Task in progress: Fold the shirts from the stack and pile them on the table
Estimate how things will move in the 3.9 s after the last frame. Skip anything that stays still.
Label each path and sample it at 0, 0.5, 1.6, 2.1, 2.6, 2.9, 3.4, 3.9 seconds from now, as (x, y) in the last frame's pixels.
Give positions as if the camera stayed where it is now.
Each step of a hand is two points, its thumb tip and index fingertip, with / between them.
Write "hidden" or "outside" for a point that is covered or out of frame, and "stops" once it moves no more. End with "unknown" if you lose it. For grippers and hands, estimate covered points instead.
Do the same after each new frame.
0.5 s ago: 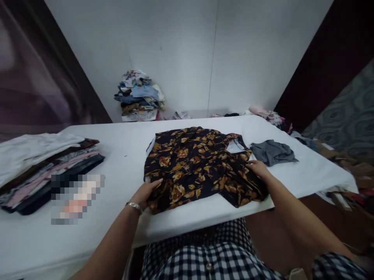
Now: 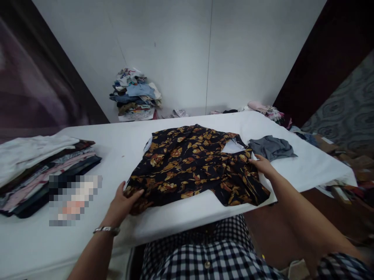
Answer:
black and gold floral shirt: (193, 165) (191, 169) (190, 164) (191, 164) (186, 153) (187, 152) (191, 152) (194, 161)

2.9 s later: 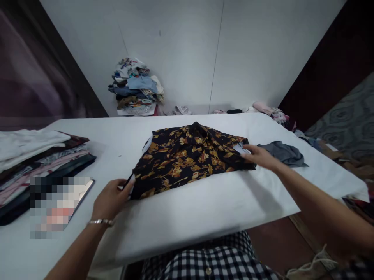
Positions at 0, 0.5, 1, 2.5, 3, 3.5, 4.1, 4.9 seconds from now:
black and gold floral shirt: (192, 157) (196, 157) (199, 168) (200, 167) (200, 167) (207, 169) (198, 167) (201, 168)
left hand: (135, 180)/(128, 183) (136, 185)/(134, 186) (134, 187)/(129, 189) (164, 195)/(161, 183) (145, 196)/(142, 186) (134, 198)/(132, 194) (163, 191)/(160, 178) (191, 142)/(188, 135)
right hand: (241, 153)/(241, 146) (259, 157)/(259, 159) (258, 167)/(259, 165) (233, 183)/(230, 173) (243, 180)/(241, 170) (245, 185)/(240, 181) (235, 176)/(235, 165) (233, 178)/(234, 167)

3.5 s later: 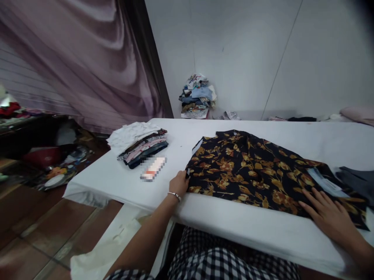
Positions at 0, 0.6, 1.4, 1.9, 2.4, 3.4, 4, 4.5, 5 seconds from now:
black and gold floral shirt: (256, 171) (245, 168) (247, 171) (250, 168) (242, 170) (246, 169) (240, 169) (245, 170) (240, 168)
left hand: (188, 176)/(187, 173) (209, 179)/(208, 167) (240, 144)/(237, 136) (250, 126)/(253, 123) (210, 178)/(216, 180) (202, 169)/(208, 166) (201, 175)/(198, 166) (193, 159)/(195, 149) (190, 177)/(194, 172)
right hand: (308, 210)/(299, 203) (293, 193)/(294, 179) (289, 194)/(291, 182) (288, 192)/(291, 181) (290, 192)/(293, 181) (311, 176)/(302, 169) (308, 190)/(314, 182) (315, 188)/(312, 178) (315, 197)/(324, 187)

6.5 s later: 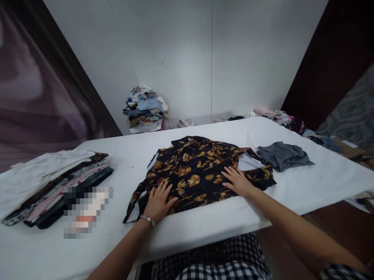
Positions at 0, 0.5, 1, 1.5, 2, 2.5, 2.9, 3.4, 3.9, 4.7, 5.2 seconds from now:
black and gold floral shirt: (196, 173) (196, 173) (203, 175) (205, 175) (204, 176) (197, 175) (194, 176) (197, 176) (198, 178) (196, 179) (195, 179)
left hand: (174, 197)/(172, 184) (168, 196)/(165, 185) (157, 163)/(152, 162) (166, 144)/(165, 145) (176, 132)/(176, 130) (186, 168)/(191, 168) (193, 156)/(191, 155) (198, 134)/(199, 132) (197, 158)/(195, 157) (208, 161)/(208, 166) (205, 205)/(193, 181)
right hand: (222, 183)/(219, 172) (216, 178)/(214, 165) (214, 184)/(211, 172) (214, 184)/(211, 172) (214, 183)/(210, 171) (215, 180)/(212, 170) (213, 158)/(208, 154) (210, 147)/(210, 135) (218, 160)/(211, 159) (215, 181)/(211, 176) (224, 172)/(212, 169)

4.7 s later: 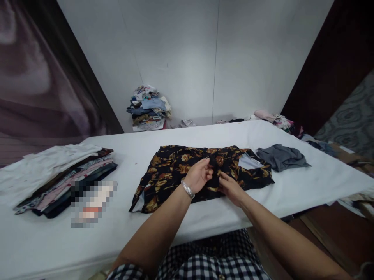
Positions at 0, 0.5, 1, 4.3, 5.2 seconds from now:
left hand: (212, 158)/(211, 163) (207, 199)/(196, 177) (185, 197)/(189, 198) (168, 180)/(166, 183) (220, 184)/(220, 184)
right hand: (217, 178)/(214, 174) (226, 169)/(215, 166) (223, 193)/(222, 184) (286, 149)/(281, 146) (237, 154)/(225, 151)

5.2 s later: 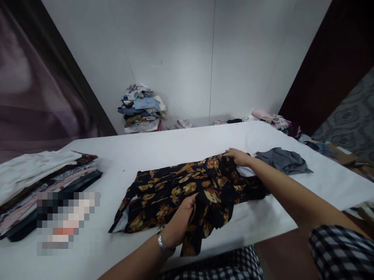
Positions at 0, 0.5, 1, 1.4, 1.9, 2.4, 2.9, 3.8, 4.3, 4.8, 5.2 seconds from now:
black and gold floral shirt: (194, 191) (195, 189) (204, 185) (202, 187) (203, 188) (195, 189) (190, 187) stops
right hand: (234, 160)/(222, 157) (244, 167)/(239, 167) (232, 156)/(234, 158) (232, 156)/(233, 159) (227, 158)/(225, 153) (214, 178)/(213, 169) (218, 167)/(222, 159) (225, 166)/(223, 161) (238, 160)/(233, 159) unknown

